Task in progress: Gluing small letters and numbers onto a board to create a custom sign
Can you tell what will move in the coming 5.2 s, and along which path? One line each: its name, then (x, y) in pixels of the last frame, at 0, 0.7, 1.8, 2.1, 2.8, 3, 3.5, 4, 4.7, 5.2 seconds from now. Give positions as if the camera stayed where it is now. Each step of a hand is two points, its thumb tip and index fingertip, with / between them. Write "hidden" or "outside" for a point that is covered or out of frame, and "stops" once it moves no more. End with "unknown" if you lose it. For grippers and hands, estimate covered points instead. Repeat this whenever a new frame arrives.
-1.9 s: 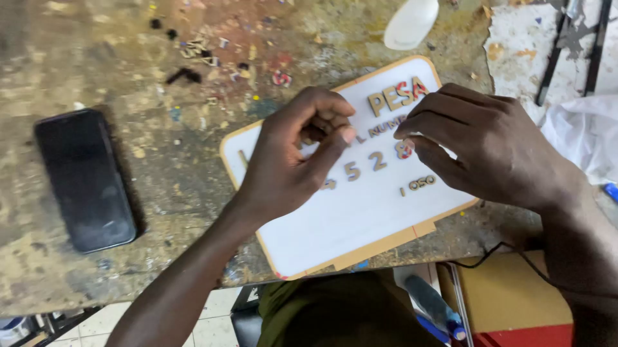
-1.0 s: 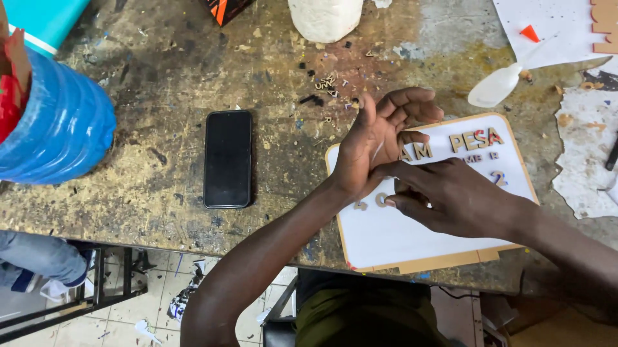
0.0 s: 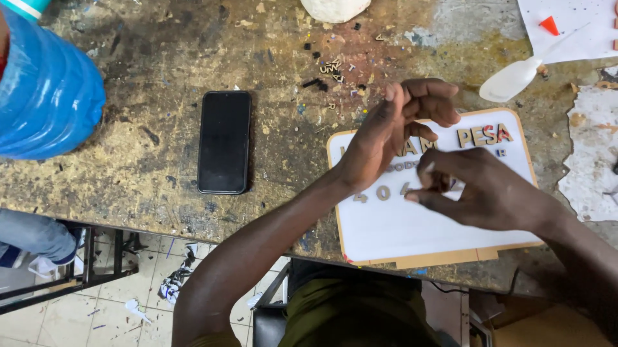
small cut-out letter L: hidden hidden (443, 119) (442, 126) (443, 125) (452, 127) (439, 161) stops
left hand: (392, 90)/(451, 92) (390, 94)/(390, 90) (441, 125)/(443, 121) (436, 134)/(439, 125) (443, 133)/(438, 129) (445, 129)/(450, 126) (436, 126)/(437, 124) (434, 120)/(434, 120) (352, 72)/(345, 68) (438, 112)/(432, 110)
right hand: (411, 201)/(425, 187) (454, 145)/(478, 138) (450, 133)/(456, 116) (448, 129)/(452, 120) (454, 128)/(453, 122) (461, 125)/(463, 122) (445, 158)/(447, 152) (441, 161)/(440, 149) (448, 148)/(446, 145) (456, 139)/(463, 120)

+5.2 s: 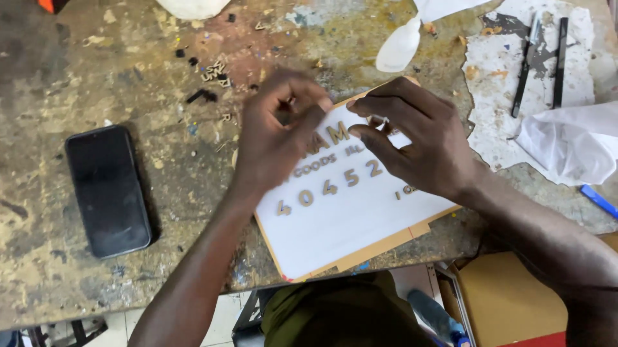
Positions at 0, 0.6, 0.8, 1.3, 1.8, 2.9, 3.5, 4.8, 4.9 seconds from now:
small cut-out letter T: hidden (351, 116) (359, 116) (358, 122) (342, 153) stops
left hand: (329, 103)/(322, 102) (341, 119)/(347, 119) (341, 119)/(352, 113) (337, 121)/(347, 114) (321, 110)/(327, 105) (302, 100)/(308, 92) (181, 54)/(184, 39) (241, 86)/(236, 84) (241, 86)/(235, 84)
right hand: (352, 130)/(353, 109) (353, 126)/(353, 110) (366, 121)/(358, 109) (361, 128)/(357, 112) (341, 153)/(342, 148) (344, 142)/(338, 135) (361, 126)/(353, 122) (404, 75)/(401, 70) (400, 85)/(396, 82)

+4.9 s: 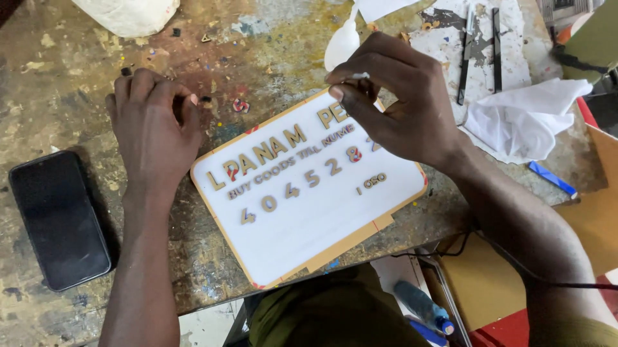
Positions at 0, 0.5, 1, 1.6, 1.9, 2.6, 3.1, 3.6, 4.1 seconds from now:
small blue-backed cut-out letter E: hidden (284, 127) (294, 133) (297, 135) (334, 112) (364, 102) (371, 87) (358, 98) hidden
left hand: (191, 99)/(185, 97) (278, 124)/(278, 132) (282, 132)/(285, 137) (277, 131)/(285, 140) (223, 107)/(229, 97) (216, 104)/(219, 103) (225, 116)/(227, 114) (222, 118)/(223, 118) (229, 103)/(239, 101)
right hand: (333, 84)/(330, 82) (315, 115)/(308, 106) (297, 138)/(295, 127) (297, 136)/(293, 129) (332, 114)/(340, 99) (366, 98)/(368, 91) (387, 78)/(371, 72) (371, 96)/(364, 91) (351, 120)/(337, 111)

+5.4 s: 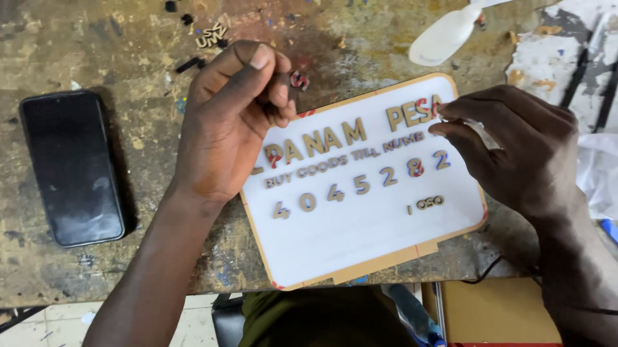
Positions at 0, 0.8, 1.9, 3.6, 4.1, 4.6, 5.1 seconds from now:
white plaster pot: outside outside outside (337, 18) (341, 16) outside outside
left hand: (263, 61)/(285, 70) (278, 76)/(289, 88) outside (335, 126)/(352, 113) (332, 154)/(316, 112) (190, 7)/outside (199, 19)/outside
right hand: (436, 124)/(447, 113) (470, 108)/(466, 101) (464, 104)/(455, 101) (426, 143)/(456, 43) (446, 97)/outside (304, 63)/outside outside

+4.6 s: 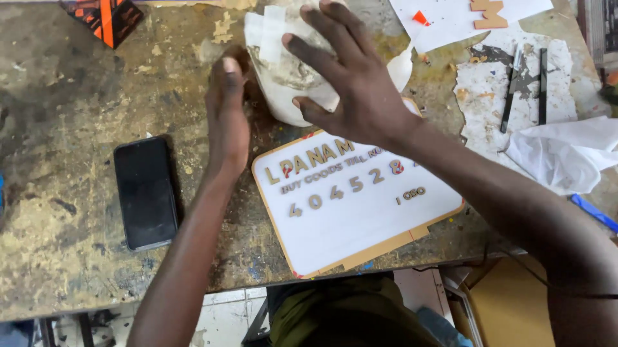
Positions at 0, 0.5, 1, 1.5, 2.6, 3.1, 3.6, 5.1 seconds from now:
white plaster pot: (299, 63) (307, 42) (318, 70) (323, 73) (316, 69) (315, 69) (313, 69) (246, 79)
left hand: (230, 70)/(247, 47) (232, 79)/(248, 56) (265, 145)/(224, 42) (290, 147)/(247, 63) (284, 142)/(247, 48) (283, 139)/(246, 52) (282, 133)/(250, 62) (197, 101)/(206, 86)
right hand: (297, 96)/(288, 39) (324, 26)/outside outside/(303, 9) (368, 1)/(305, 22) (374, 6)/(308, 13) (375, 7)/(309, 10) (376, 13)/(324, 11) (364, 133)/(359, 129)

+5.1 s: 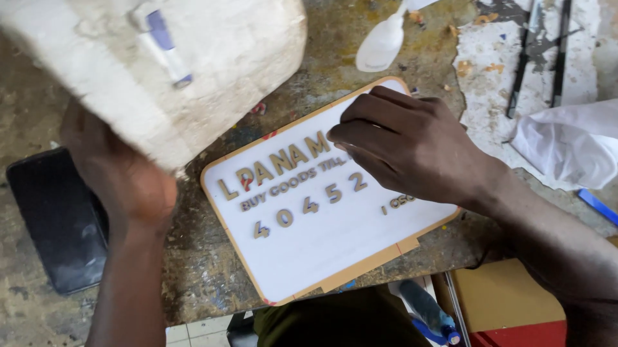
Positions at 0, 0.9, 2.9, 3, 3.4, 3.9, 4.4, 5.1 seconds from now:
white plaster pot: (169, 63) (213, 63) hidden hidden (237, 50) (139, 30) outside outside
left hand: (97, 101)/(109, 75) (140, 77)/(144, 89) unknown
right hand: (339, 140)/(333, 135) (354, 146)/(304, 163) (426, 111)/(413, 114) (421, 105)/(409, 107) (383, 118)/(364, 52) (360, 139)/(349, 43) (356, 128)/(341, 96) (362, 125)/(345, 106)

